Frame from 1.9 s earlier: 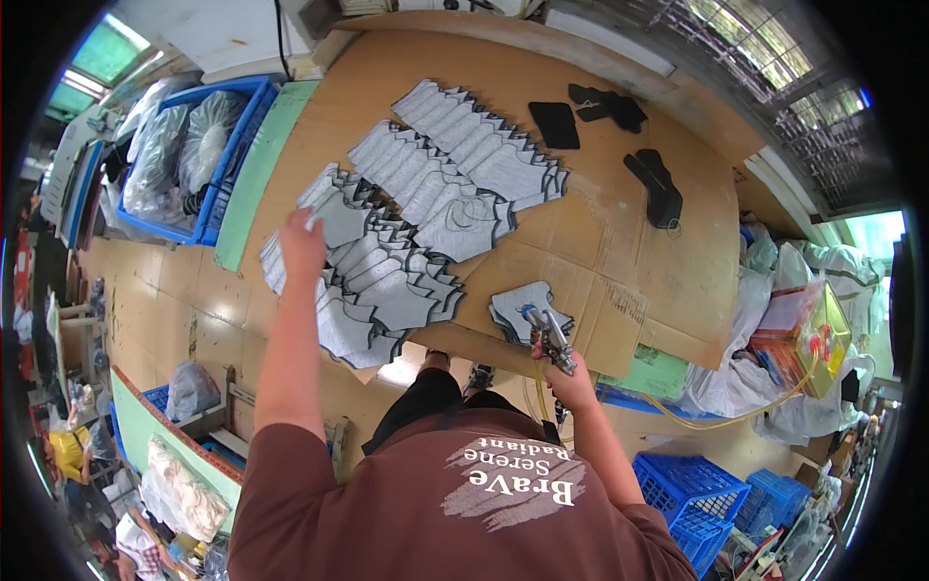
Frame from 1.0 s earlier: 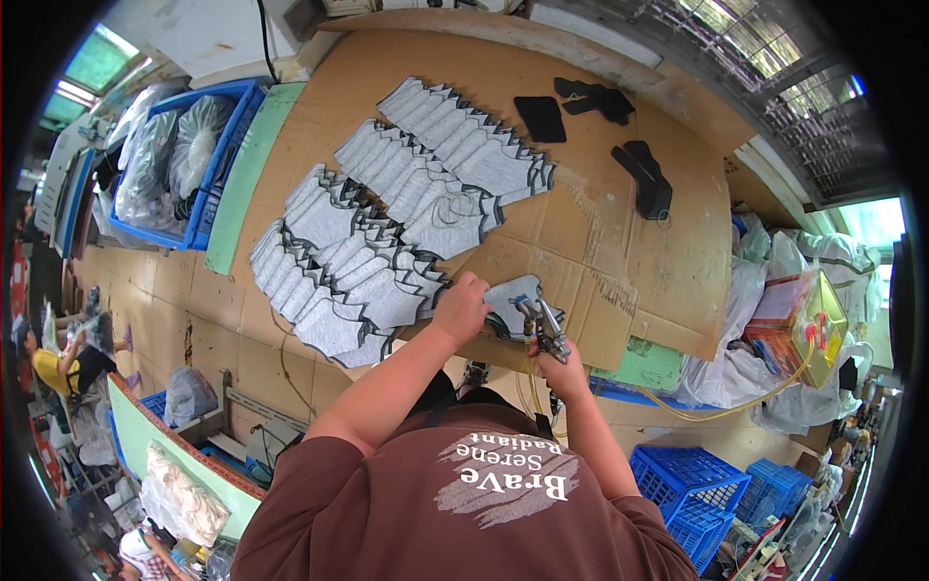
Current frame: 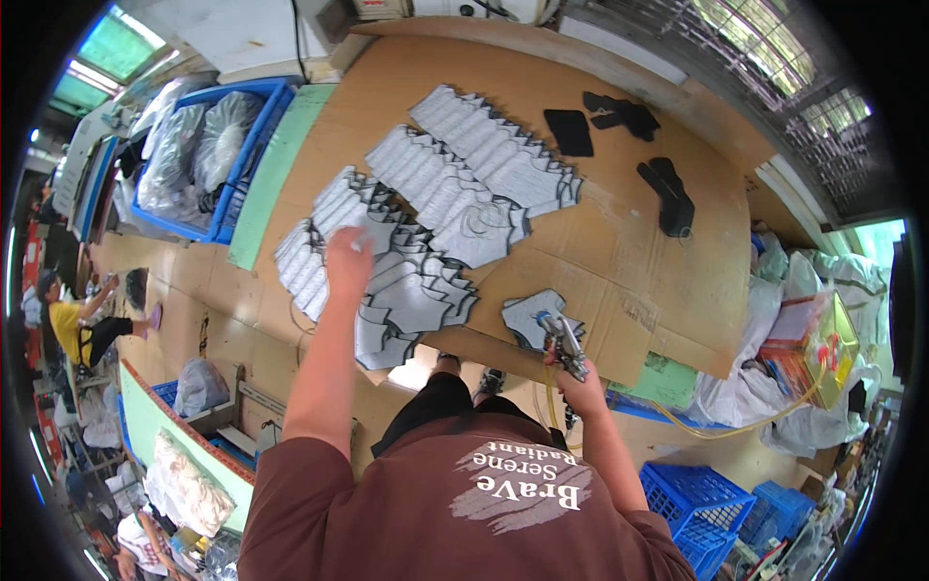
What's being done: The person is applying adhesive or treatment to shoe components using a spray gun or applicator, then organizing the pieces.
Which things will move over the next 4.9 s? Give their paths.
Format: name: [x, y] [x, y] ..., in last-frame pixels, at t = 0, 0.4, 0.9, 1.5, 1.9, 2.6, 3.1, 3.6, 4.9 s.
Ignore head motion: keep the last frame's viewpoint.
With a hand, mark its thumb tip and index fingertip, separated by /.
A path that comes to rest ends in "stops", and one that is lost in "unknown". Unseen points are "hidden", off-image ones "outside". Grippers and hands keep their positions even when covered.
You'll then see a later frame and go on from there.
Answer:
metal spray gun: [565, 344] [549, 347] [568, 343] [549, 350] [577, 341] [548, 344] [545, 341] [573, 339] [550, 342]
grey fabric shoe piece: [534, 317] [541, 317] [534, 317] [538, 314] [456, 270] [364, 245] [364, 245] [364, 245] hidden
grey fabric shoe piece: hidden hidden hidden hidden [532, 319] [533, 316] [532, 314] [528, 316] [382, 248]
left hand: [366, 238]/[361, 231] [509, 329]/[502, 315] [508, 326]/[501, 312] [506, 320]/[502, 309] [414, 273]/[415, 270] [497, 320]/[498, 298] [497, 318]/[497, 302] [497, 312]/[498, 301] [506, 319]/[503, 300]

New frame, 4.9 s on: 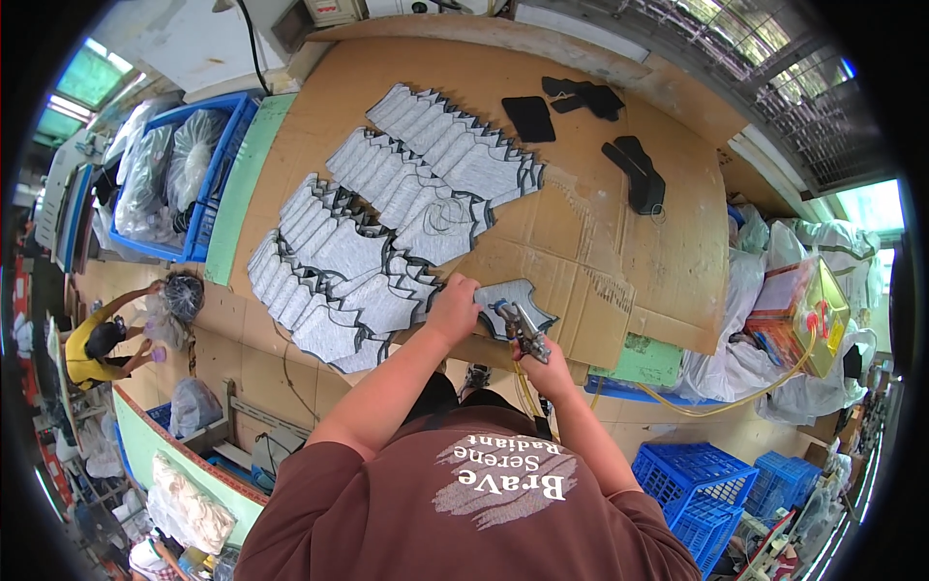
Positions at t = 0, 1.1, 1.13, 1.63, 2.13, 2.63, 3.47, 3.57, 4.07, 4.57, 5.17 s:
metal spray gun: [524, 330] [535, 336] [535, 336] [520, 335] [543, 331] [550, 338] [529, 335] [528, 335] [555, 327] [533, 339] [642, 258]
grey fabric shoe piece: [509, 305] [367, 263] [357, 263] [357, 263] [357, 263] [357, 263] hidden hidden hidden hidden hidden
grey fabric shoe piece: hidden [503, 308] [503, 308] [510, 305] [504, 306] [488, 297] [370, 273] stops
grey fabric shoe piece: hidden hidden hidden hidden hidden [520, 315] [517, 305] [516, 303] [509, 303] [516, 297] [460, 265]
left hand: [478, 311]/[474, 291] [358, 279]/[349, 265] [382, 287]/[375, 270] [478, 317]/[475, 295] [478, 315]/[475, 291] [449, 294]/[450, 284] [488, 318]/[483, 295] [488, 317]/[483, 296] [488, 315]/[482, 294] [488, 312]/[484, 290] [424, 286]/[420, 279]
right hand: [522, 360]/[516, 349] [529, 362]/[524, 354] [527, 362]/[523, 354] [515, 361]/[512, 352] [536, 360]/[530, 348] [541, 364]/[534, 346] [527, 362]/[522, 351] [527, 362]/[520, 351] [545, 354]/[540, 341] [527, 362]/[523, 352] [635, 266]/[633, 267]

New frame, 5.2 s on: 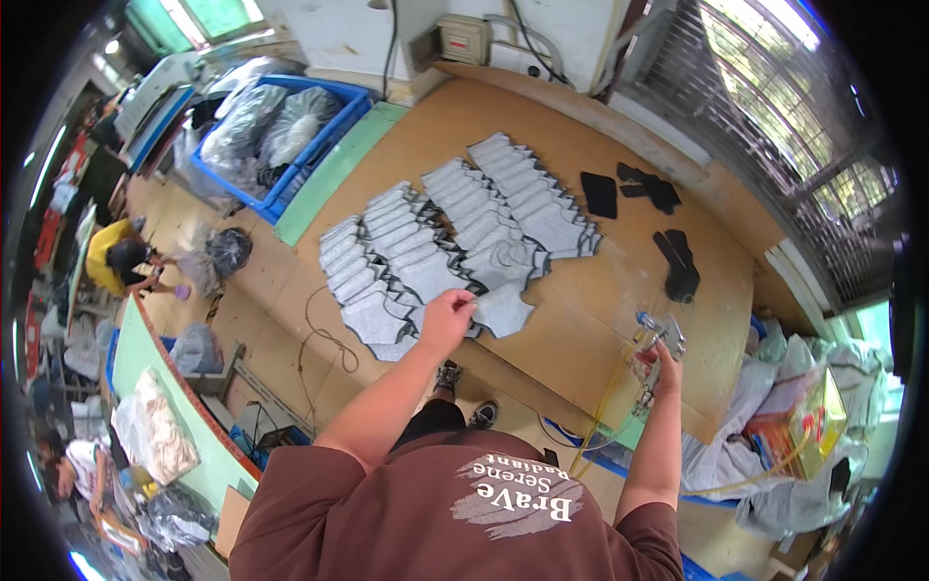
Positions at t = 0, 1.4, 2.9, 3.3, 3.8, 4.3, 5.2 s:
grey fabric shoe piece: [498, 309] [430, 354] stops
cardboard sheet with rows of grey pieces: [444, 240] [428, 249] [387, 334] [349, 453] [356, 580] outside outside
left hand: [470, 309]/[468, 302] [314, 341]/[312, 316] [314, 433]/[328, 420] [322, 568]/[333, 550] outside outside outside
right hand: [656, 342]/[653, 344] [590, 220]/[583, 223] [472, 201]/[485, 213] [375, 257]/[405, 248] [255, 454]/[284, 462] [273, 520]/[297, 517] [267, 534]/[298, 515]

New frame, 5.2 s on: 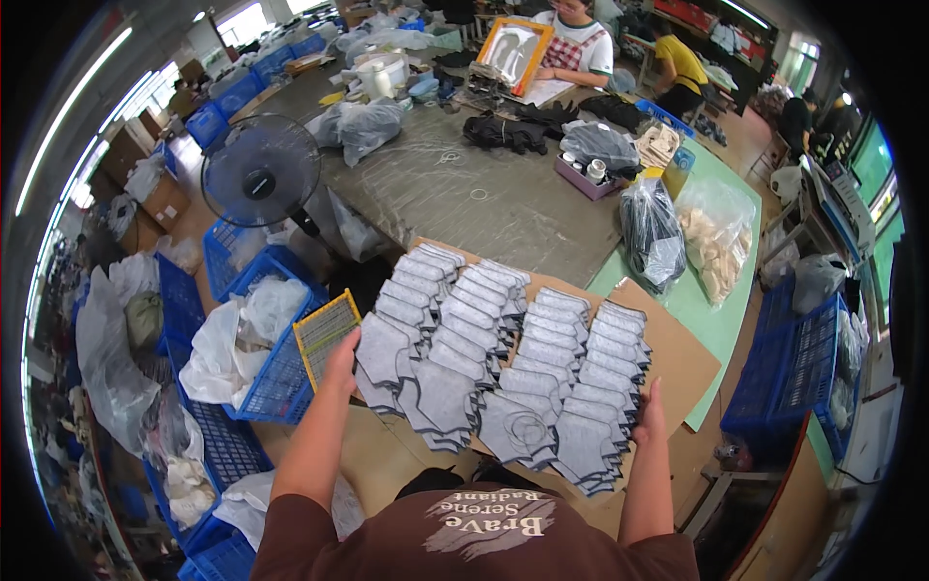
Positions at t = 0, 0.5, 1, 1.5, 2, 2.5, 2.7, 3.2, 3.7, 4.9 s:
cardboard sheet with rows of grey pieces: [504, 360] [461, 279] [454, 239] [472, 236] stops
plain cardboard sheet: [646, 370] [646, 370] [646, 370] [646, 370] [617, 394] [604, 394] [709, 431] hidden hidden [835, 408]
left hand: [352, 333]/[359, 330] [346, 243]/[356, 249] [370, 206]/[374, 216] [349, 215]/[351, 217] [336, 273]/[337, 273] [453, 409]/[455, 405] [462, 399]/[465, 396] [517, 432]/[516, 429] [592, 483]/[588, 473] [708, 433]/[705, 425]
right hand: [654, 375]/[629, 393] [597, 326]/[575, 338] [569, 298]/[556, 305] [625, 422]/[629, 431] [633, 480]/[642, 496] [605, 446]/[606, 449] [663, 502]/[659, 509] outside [774, 579]/outside [757, 447]/[754, 443]

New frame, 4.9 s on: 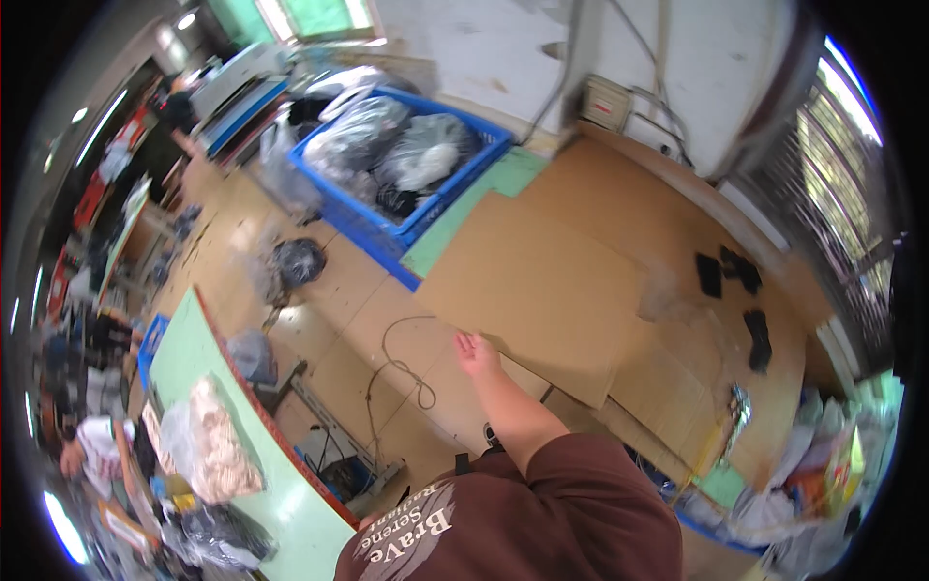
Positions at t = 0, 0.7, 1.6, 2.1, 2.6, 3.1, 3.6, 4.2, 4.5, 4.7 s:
clear plastic bag of dark fabric pieces: [221, 535] [221, 535] [239, 547] [266, 540] [259, 555] [260, 563] [269, 561] stops
left hand: [411, 466]/[403, 464] [269, 550]/[267, 550] [256, 539]/[247, 536] [299, 530]/[285, 527] [284, 545]/[279, 547] [258, 559]/[260, 560] [270, 547]/[266, 549] [268, 553]/[258, 552] [272, 557]/[262, 556] [272, 560]/[263, 560]
right hand: [461, 332]/[456, 330] [435, 360]/[433, 369] [315, 505]/[316, 502] [287, 517]/[282, 511] [282, 537]/[281, 538] [267, 552]/[258, 551] [267, 543]/[260, 541] stops

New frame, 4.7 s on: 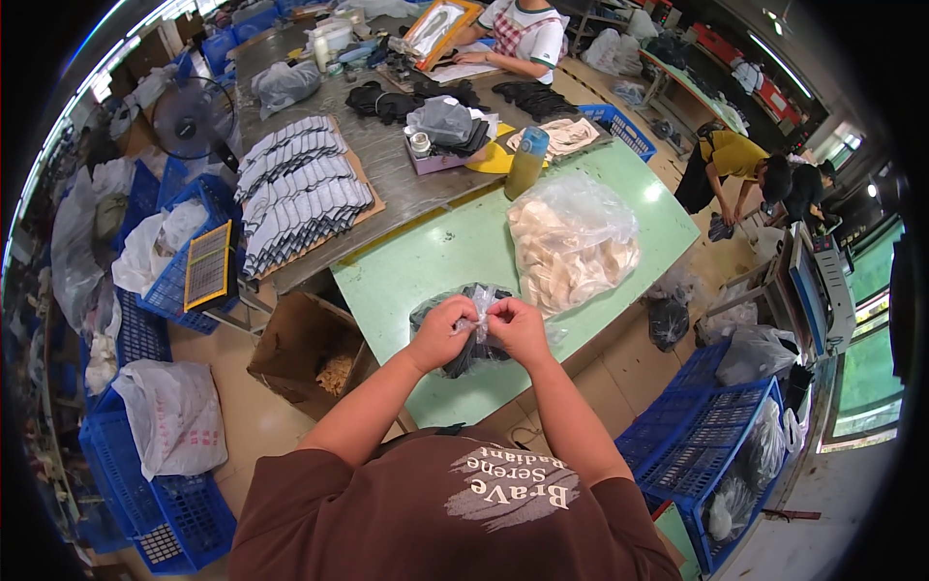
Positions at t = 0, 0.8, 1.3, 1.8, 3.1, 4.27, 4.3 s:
right hand: [488, 321]/[489, 317] [489, 318]/[494, 314] [488, 323]/[494, 316] [500, 321]/[504, 301] [495, 335]/[498, 328] [501, 325]/[504, 311] [499, 326]/[502, 313]

